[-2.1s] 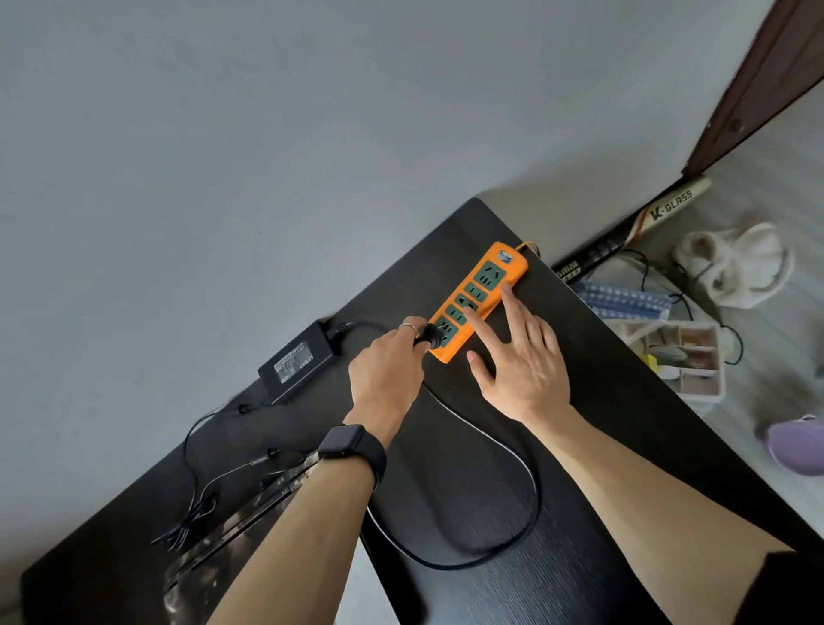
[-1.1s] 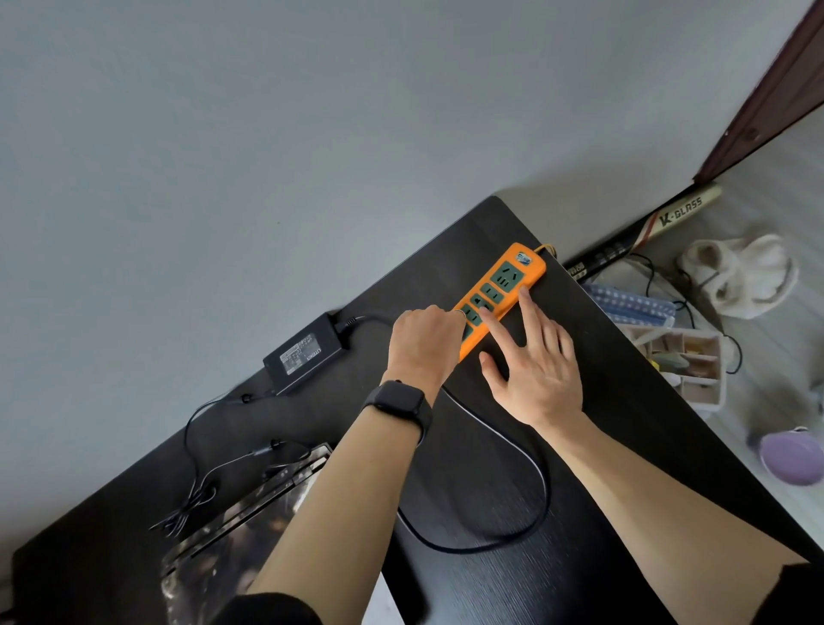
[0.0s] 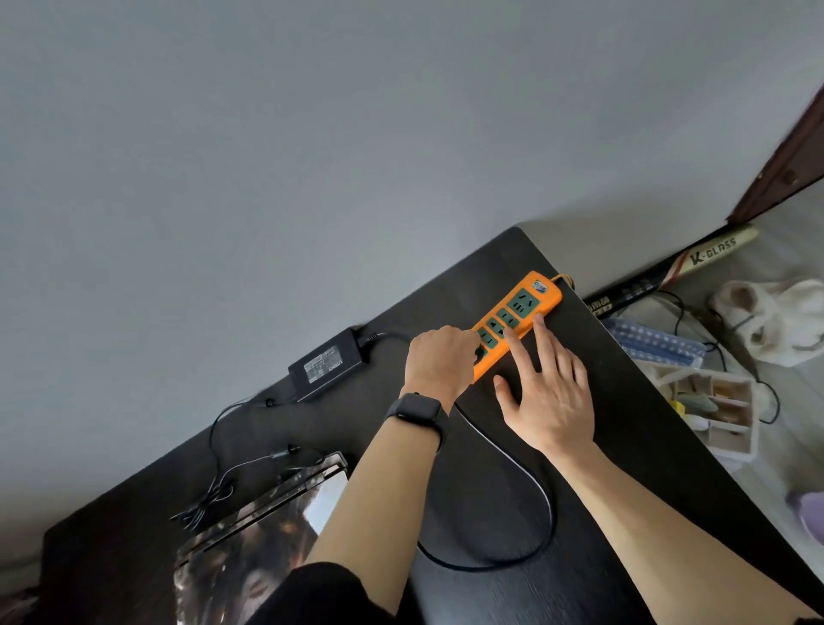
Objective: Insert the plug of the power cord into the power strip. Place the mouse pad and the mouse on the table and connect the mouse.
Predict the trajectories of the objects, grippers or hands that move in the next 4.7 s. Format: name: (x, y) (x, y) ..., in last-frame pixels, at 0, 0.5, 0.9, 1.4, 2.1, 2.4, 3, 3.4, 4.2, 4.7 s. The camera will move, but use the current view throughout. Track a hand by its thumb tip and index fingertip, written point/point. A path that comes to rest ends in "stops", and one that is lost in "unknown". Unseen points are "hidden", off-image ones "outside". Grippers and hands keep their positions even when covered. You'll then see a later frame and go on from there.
black power cord with plug: (478, 353) (461, 351) stops
laptop with printed lid: (264, 561) (264, 561) (264, 561) (280, 600) (282, 586) stops
left hand: (471, 347)/(473, 341) (438, 450)/(401, 407) outside outside outside outside outside outside outside outside
right hand: (501, 381)/(518, 330) (505, 493)/(521, 440) outside/(515, 594) outside outside/(399, 622) outside/(398, 621) outside outside outside outside

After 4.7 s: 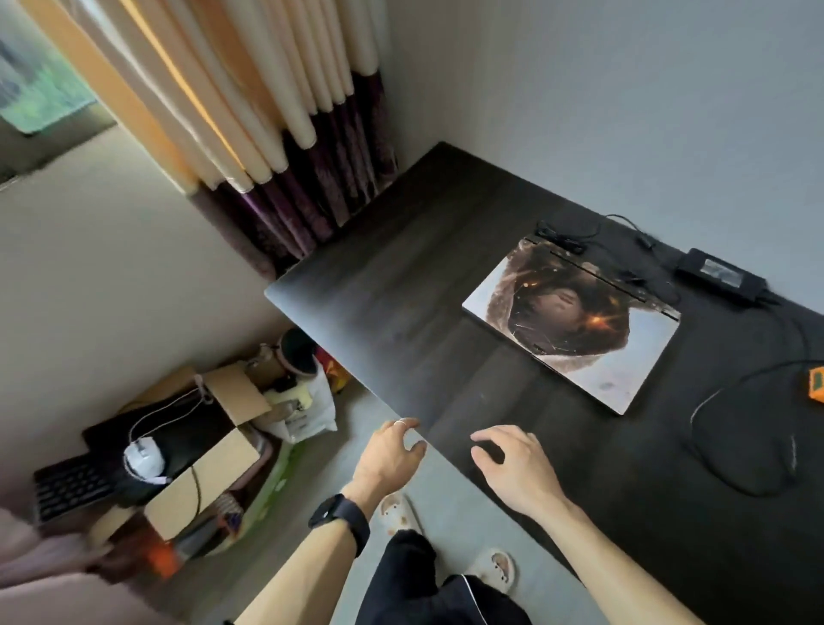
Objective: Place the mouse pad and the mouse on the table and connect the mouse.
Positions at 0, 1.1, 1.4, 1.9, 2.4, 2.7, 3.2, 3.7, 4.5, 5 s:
black mouse pad with green pattern: (161, 442) (161, 442) (161, 442) (161, 442) (144, 441) (98, 434) (172, 414) (510, 541) (623, 532) (616, 521)
white wired mouse: (146, 457) (146, 457) (146, 457) (136, 458) (146, 470) (161, 444) (246, 467) outside outside outside
left hand: (420, 440)/(417, 420) (61, 524)/(68, 511) (61, 484)/(64, 479) (80, 450)/(59, 458) (86, 440)/(84, 439) (61, 408)/(69, 405) (131, 376)/(153, 363) (540, 544)/(550, 517) (595, 481)/(572, 445) (660, 529)/(653, 474)
right hand: (476, 449)/(470, 439) (125, 493)/(140, 477) (112, 462)/(137, 446) (100, 467)/(149, 435) (112, 480)/(150, 446) (115, 457)/(160, 424) (186, 478)/(249, 435) outside outside outside

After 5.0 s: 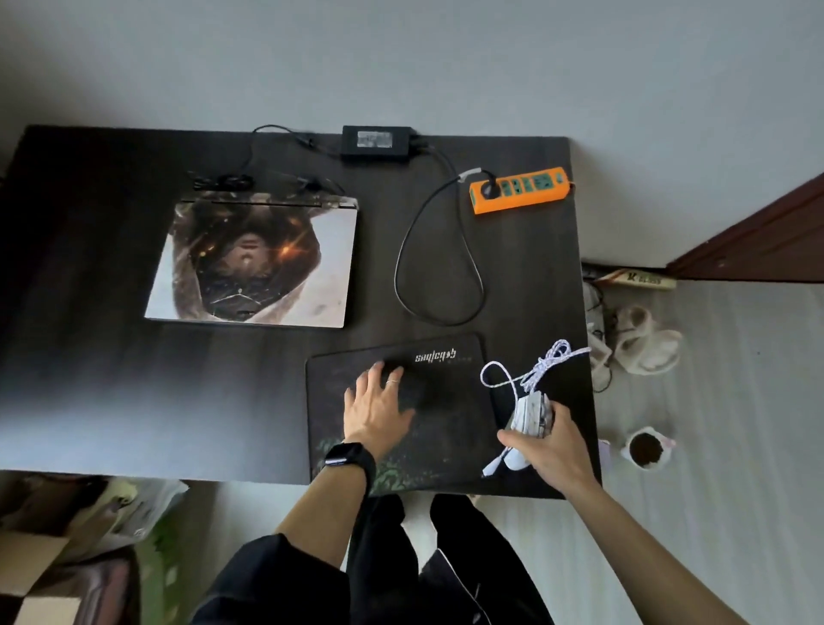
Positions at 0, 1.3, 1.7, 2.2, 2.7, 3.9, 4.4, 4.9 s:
black mouse pad with green pattern: (402, 415) (432, 413) (439, 410) stops
white wired mouse: (529, 425) (572, 418) (535, 431) (489, 428) (457, 432) (472, 430) stops
left hand: (414, 408)/(396, 364) (446, 358)/(459, 338) (480, 393)/(469, 379) (468, 428)/(475, 445) (316, 304)/(330, 304) (323, 331)/(334, 338) (384, 316)/(383, 304) (406, 293)/(398, 289)
right hand: (501, 435)/(540, 410) (550, 424)/(582, 398) (518, 438)/(545, 410) (479, 405)/(489, 421) (436, 438)/(475, 419) (417, 297)/(432, 289) (425, 296)/(430, 308) (407, 299)/(408, 304)

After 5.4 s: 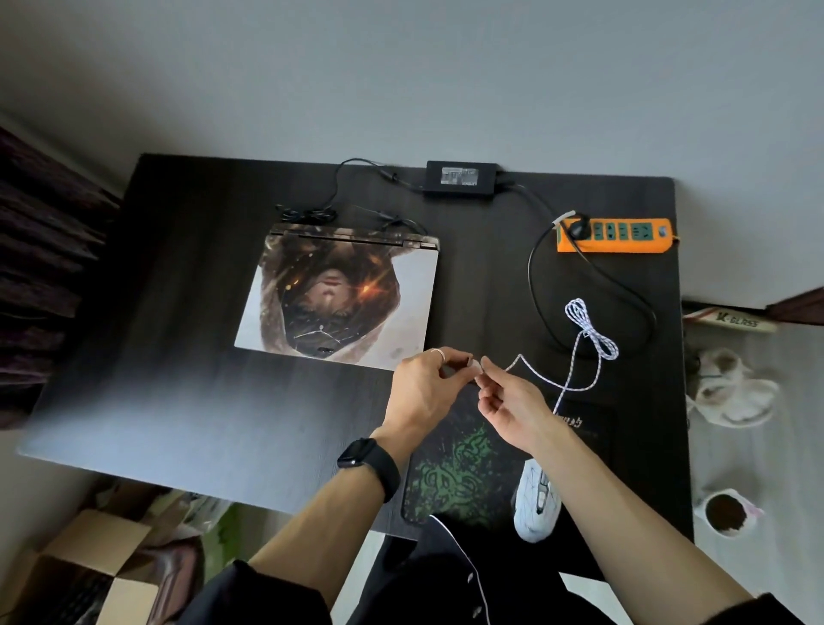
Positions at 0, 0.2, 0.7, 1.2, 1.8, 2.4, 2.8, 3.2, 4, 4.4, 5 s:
white wired mouse: (538, 499) (538, 499) (538, 499) (538, 499) (538, 499) (538, 499) (538, 499) (538, 499) (538, 499) (538, 499) (524, 481)
left hand: (480, 366)/(473, 361) (461, 382)/(461, 374) (437, 339)/(411, 297) (432, 319)/(420, 281) (430, 317)/(419, 279) (421, 314)/(417, 281) (422, 314)/(417, 282) (422, 313)/(417, 280) (435, 325)/(439, 311) (431, 321)/(439, 311) (425, 479)/(429, 432)
right hand: (477, 363)/(475, 369) (476, 368)/(471, 380) (480, 359)/(477, 362) (476, 328)/(471, 331) (454, 314)/(451, 317) (448, 313)/(446, 315) (445, 313)/(440, 331) (468, 337)/(489, 313) (500, 350)/(515, 319) (510, 387)/(528, 366) (498, 492)/(546, 465)

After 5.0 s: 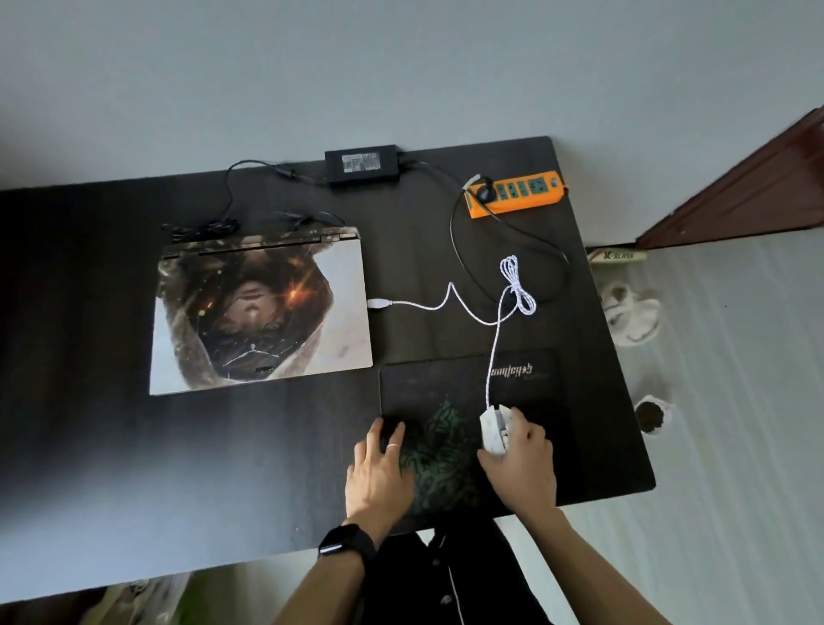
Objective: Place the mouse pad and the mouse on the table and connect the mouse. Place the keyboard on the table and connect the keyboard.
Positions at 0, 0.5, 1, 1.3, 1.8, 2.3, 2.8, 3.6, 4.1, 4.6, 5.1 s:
black wired keyboard: hidden hidden outside outside outside outside outside outside outside outside (189, 592)
left hand: (407, 466)/(398, 419) (417, 475)/(401, 437) (311, 586)/(294, 555) outside outside outside outside outside outside outside (77, 613)/(95, 564)
right hand: (479, 453)/(514, 412) (466, 460)/(500, 408) (349, 543)/(332, 496) outside outside outside outside outside outside outside (372, 586)/(349, 620)

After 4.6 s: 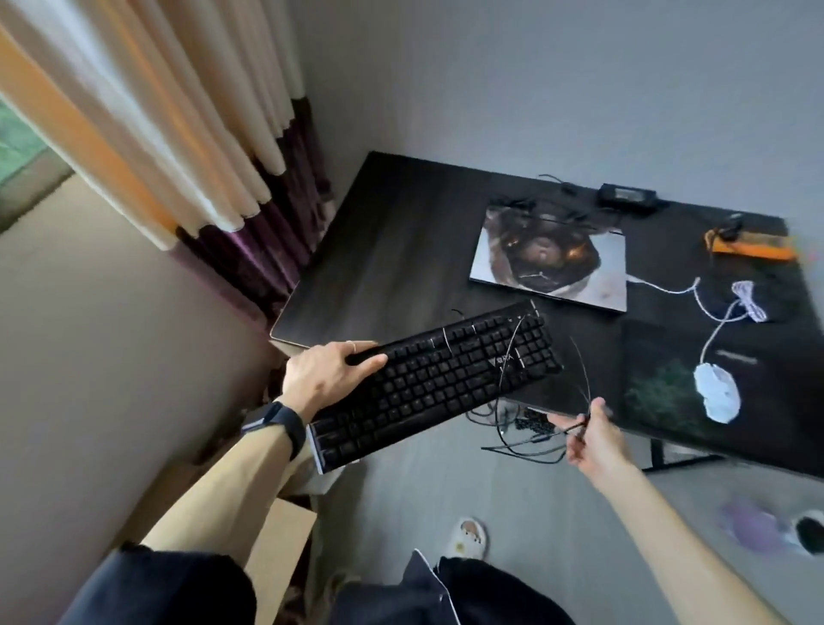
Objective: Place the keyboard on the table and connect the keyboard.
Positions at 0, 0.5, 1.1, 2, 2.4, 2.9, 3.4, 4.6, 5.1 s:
black wired keyboard: (431, 383) (515, 376) (519, 354) (528, 359) (529, 359) (532, 356) (544, 360) stops
left hand: (389, 354)/(378, 339) (508, 326)/(493, 322) (496, 305)/(495, 301) (500, 314)/(502, 309) (501, 316)/(502, 312) (505, 314)/(507, 305) (577, 264)/(566, 290) (411, 138)/(414, 148) (408, 103)/(411, 108)
right hand: (598, 396)/(586, 419) (643, 431)/(625, 442) (620, 389)/(597, 399) (639, 388)/(631, 402) (651, 390)/(637, 403) (647, 361)/(633, 388) (579, 258)/(572, 266) (418, 287)/(429, 286) (432, 277)/(443, 260)

